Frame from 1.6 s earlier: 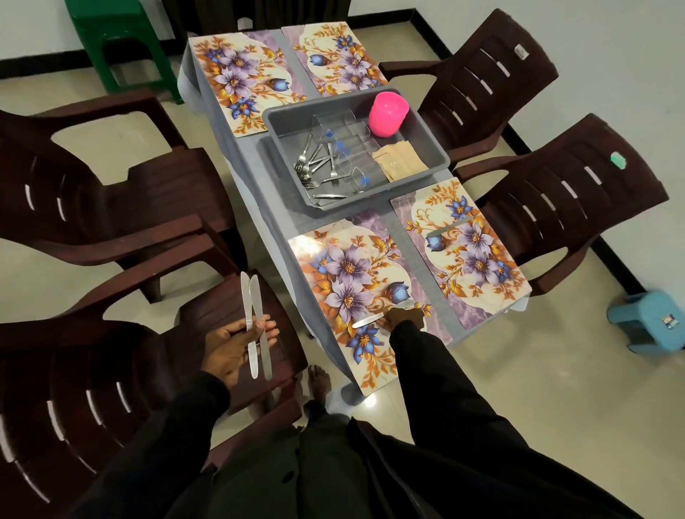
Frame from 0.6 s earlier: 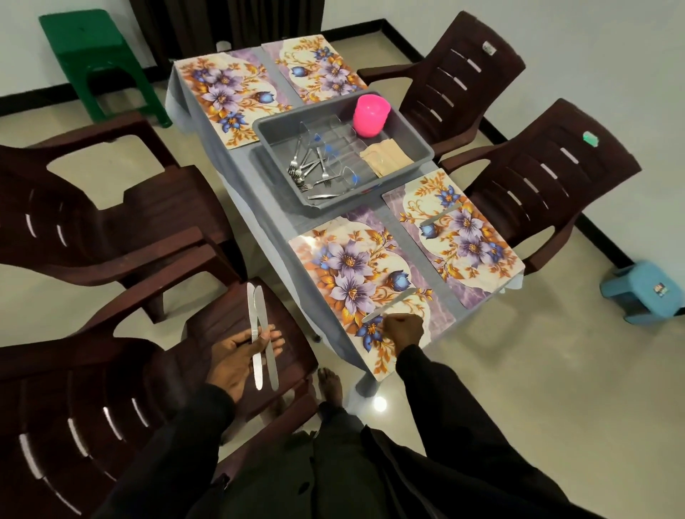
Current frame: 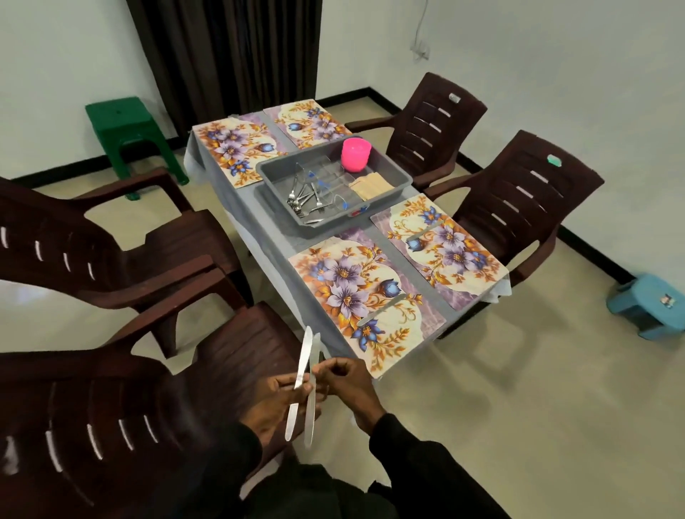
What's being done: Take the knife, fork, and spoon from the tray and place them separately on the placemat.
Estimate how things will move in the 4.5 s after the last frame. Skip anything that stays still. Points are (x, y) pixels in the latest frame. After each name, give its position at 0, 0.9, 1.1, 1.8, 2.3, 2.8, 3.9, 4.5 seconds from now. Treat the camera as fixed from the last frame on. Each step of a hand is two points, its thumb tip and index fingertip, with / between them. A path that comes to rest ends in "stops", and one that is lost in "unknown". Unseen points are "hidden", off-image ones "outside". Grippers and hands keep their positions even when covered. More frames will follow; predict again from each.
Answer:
silver table knife: (312, 390) outside outside outside outside outside outside (32, 13)
silver table knife: (299, 383) (107, 494) outside outside outside outside outside (62, 36)
left hand: (310, 392)/(315, 385) (104, 498)/(132, 480) outside/(21, 518) outside outside outside outside (57, 34)/(69, 40)
right hand: (314, 365)/(314, 371) (162, 470)/(168, 459) outside/(56, 496) outside outside outside outside (68, 54)/(72, 59)

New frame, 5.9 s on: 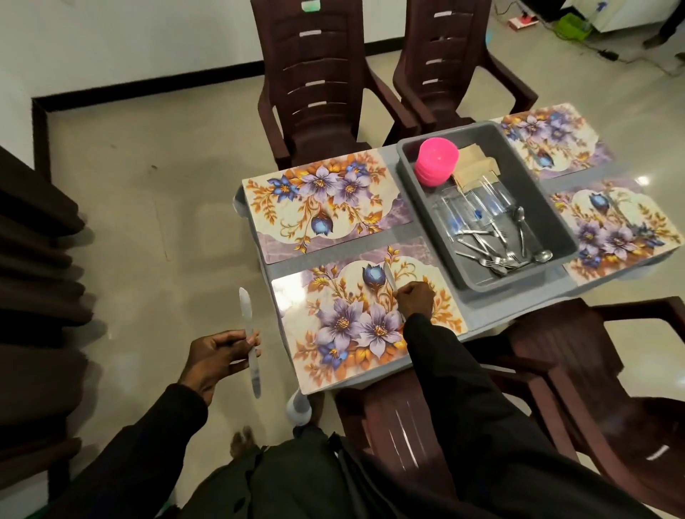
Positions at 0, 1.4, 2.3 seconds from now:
silver table knife: (396, 293) (388, 293) (319, 266)
silver table knife: (250, 342) (240, 323) (173, 236)
left hand: (254, 342)/(255, 336) (243, 328)/(245, 319) (170, 237)/(172, 233)
right hand: (398, 300)/(395, 299) (396, 293)/(392, 293) (173, 224)/(179, 228)

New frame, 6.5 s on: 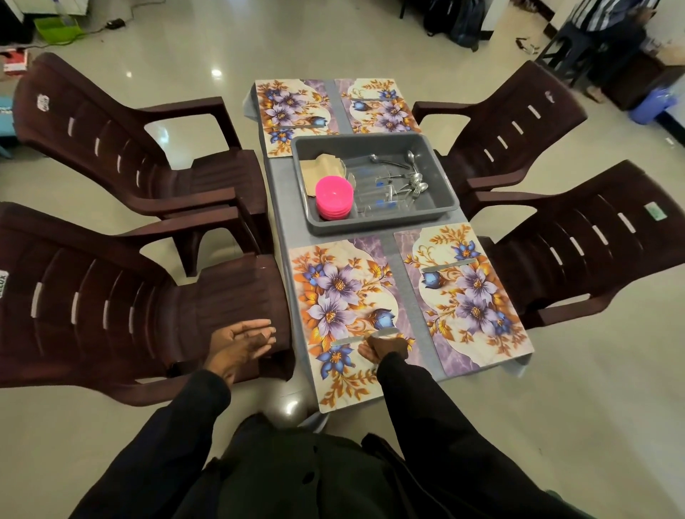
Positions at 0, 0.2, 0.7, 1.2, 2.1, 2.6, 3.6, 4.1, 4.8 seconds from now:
silver fork: hidden hidden hidden hidden (411, 158) (411, 158) (411, 158) (394, 175) (405, 160)
silver fork: hidden hidden hidden hidden hidden (416, 185) (403, 176) (393, 196) (384, 194)
silver fork: hidden hidden hidden hidden hidden (412, 170) (397, 179) (392, 196) (382, 194)
left hand: (267, 338)/(268, 326) (279, 332)/(279, 321) (307, 285)/(308, 282) (353, 215)/(357, 213) (382, 184)/(383, 185) (399, 178)/(395, 177) (400, 178)/(405, 177) (390, 182)/(388, 184) (381, 182)/(379, 183)
right hand: (365, 340)/(369, 342) (366, 337)/(370, 340) (381, 305)/(377, 305) (432, 222)/(426, 222) (408, 189)/(410, 191) (414, 174)/(413, 175) (407, 185)/(403, 185) (404, 181)/(403, 172) (410, 147)/(414, 145)

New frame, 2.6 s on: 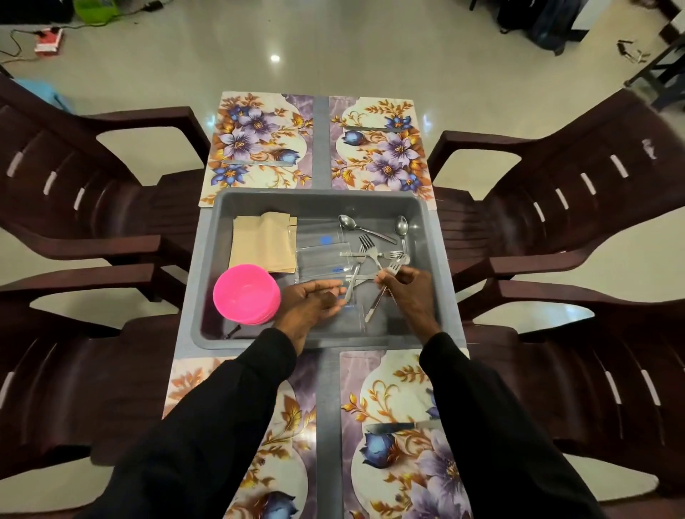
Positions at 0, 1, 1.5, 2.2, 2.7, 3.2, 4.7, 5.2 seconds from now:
silver fork: (354, 276) (354, 276) (354, 276) (354, 276) (354, 276) (363, 274) outside outside
silver fork: (379, 255) (379, 255) (368, 254) (379, 243) (361, 281) (369, 278) outside outside
silver fork: (382, 292) (350, 290) (327, 321) (311, 316) (305, 318) (303, 325) outside outside
silver fork: (381, 268) (339, 294) (324, 321) (308, 316) (302, 319) (300, 326) outside outside
left hand: (340, 295)/(339, 287) (344, 292)/(353, 292) (323, 300)/(327, 296) (307, 298)/(311, 294) (301, 301)/(304, 295) (297, 306)/(301, 299) outside outside
right hand: (381, 275)/(381, 275) (353, 306)/(348, 304) (380, 266)/(382, 251) (388, 227)/(395, 224) (359, 266)/(373, 266) (359, 275)/(369, 274) outside outside

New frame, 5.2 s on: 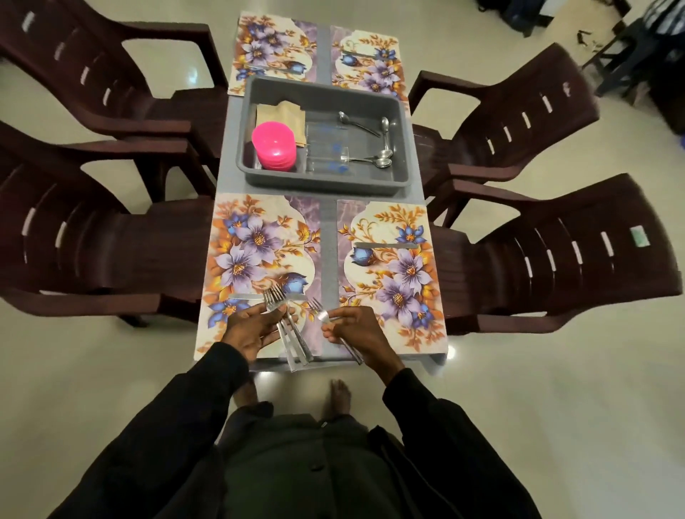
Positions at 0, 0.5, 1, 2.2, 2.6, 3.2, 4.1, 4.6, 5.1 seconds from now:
silver fork: (336, 331) (403, 340) (396, 338) (399, 343) stops
silver fork: (292, 322) (333, 356) (337, 379) (300, 394) (253, 397) (182, 372) (252, 222) (256, 209) (259, 196)
silver fork: (288, 326) (332, 362) (336, 385) (297, 402) (247, 406) (169, 377) (121, 234) (97, 199) (80, 188)
silver fork: (280, 331) (325, 368) (330, 393) (291, 409) (239, 411) (161, 384) (112, 235) (89, 200) (72, 188)
left hand: (284, 309)/(288, 305) (327, 349)/(322, 341) (331, 374)/(324, 365) (286, 389)/(286, 378) (236, 393)/(238, 376) (160, 363)/(168, 354) (111, 214)/(125, 218) (92, 181)/(108, 188) (77, 167)/(92, 176)
right hand: (328, 328)/(327, 321) (410, 346)/(405, 342) (402, 341)/(399, 344) (402, 334)/(397, 334) (267, 392)/(269, 386) (166, 369)/(181, 354) (255, 229)/(254, 221) unknown

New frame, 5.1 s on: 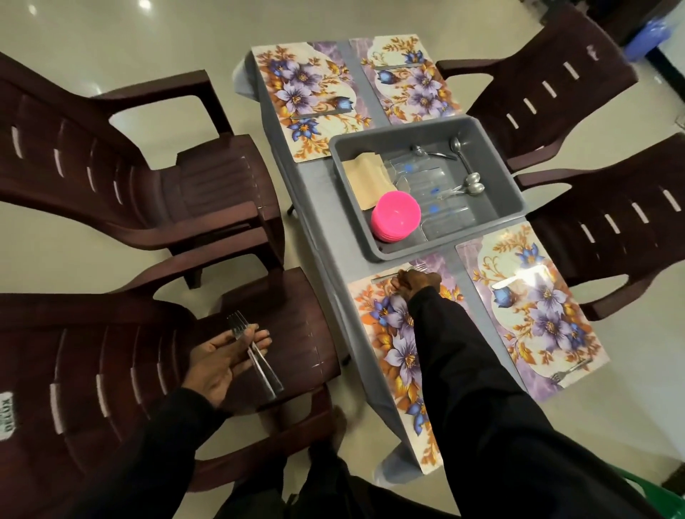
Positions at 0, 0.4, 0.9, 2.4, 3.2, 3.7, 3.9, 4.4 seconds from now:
silver fork: (260, 352) (274, 374) (240, 462) outside outside outside outside outside
silver fork: (253, 356) (266, 380) (232, 474) outside outside outside outside outside
left hand: (251, 332)/(256, 330) (260, 354)/(267, 351) (223, 454)/(231, 440) outside outside outside outside outside
right hand: (403, 281)/(407, 279) (401, 301)/(401, 300) (247, 473)/(250, 461) outside outside outside outside outside

